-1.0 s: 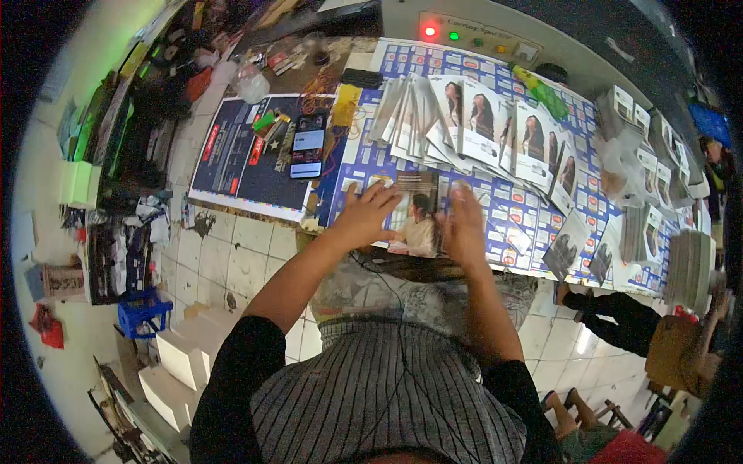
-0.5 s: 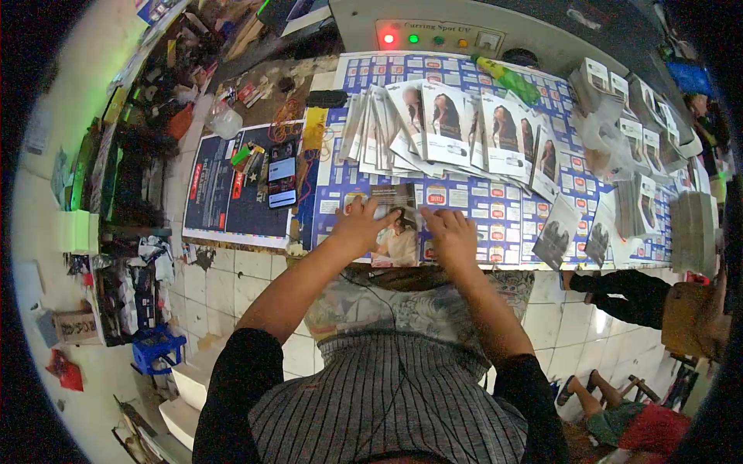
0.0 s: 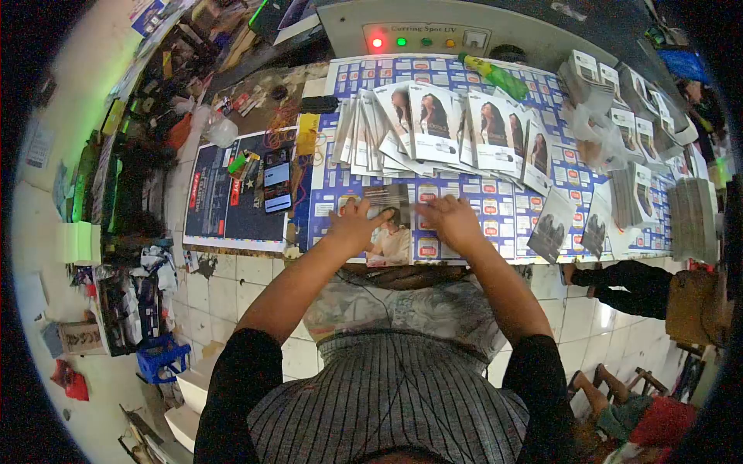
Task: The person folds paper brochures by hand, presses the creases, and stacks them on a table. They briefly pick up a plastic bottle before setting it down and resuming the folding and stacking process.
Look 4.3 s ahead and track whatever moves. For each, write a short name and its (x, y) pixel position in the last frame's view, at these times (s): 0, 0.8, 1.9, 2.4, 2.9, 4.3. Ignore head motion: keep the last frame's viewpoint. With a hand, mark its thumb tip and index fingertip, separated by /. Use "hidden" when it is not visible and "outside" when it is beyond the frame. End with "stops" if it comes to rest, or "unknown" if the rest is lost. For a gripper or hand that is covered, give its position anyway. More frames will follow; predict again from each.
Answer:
folded brochure with woman's photo: (388, 224) (415, 210) (411, 120) stops
folded brochure with woman's photo: (551, 226) (558, 225) (404, 225) (400, 235) (402, 221) (379, 222)
left hand: (370, 250)/(390, 210) (387, 194)/(380, 185) (402, 229)/(409, 219) (367, 233)/(364, 218) (396, 238)/(403, 215) (362, 236)/(363, 209)
right hand: (435, 217)/(420, 201) (536, 232)/(556, 219) (435, 252)/(444, 225) (418, 251)/(419, 235) (430, 244)/(432, 219) (384, 233)/(386, 205)

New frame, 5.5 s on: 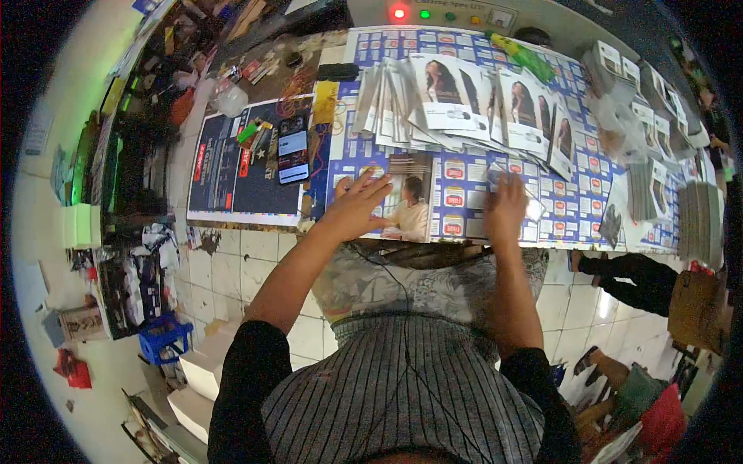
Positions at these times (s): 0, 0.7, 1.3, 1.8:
left hand: (389, 222)/(391, 184) (391, 223)/(406, 192) (392, 222)/(406, 188) (406, 210)/(396, 177)
right hand: (480, 191)/(493, 170) (455, 188)/(450, 153) (479, 211)/(470, 193) (425, 206)/(437, 193)

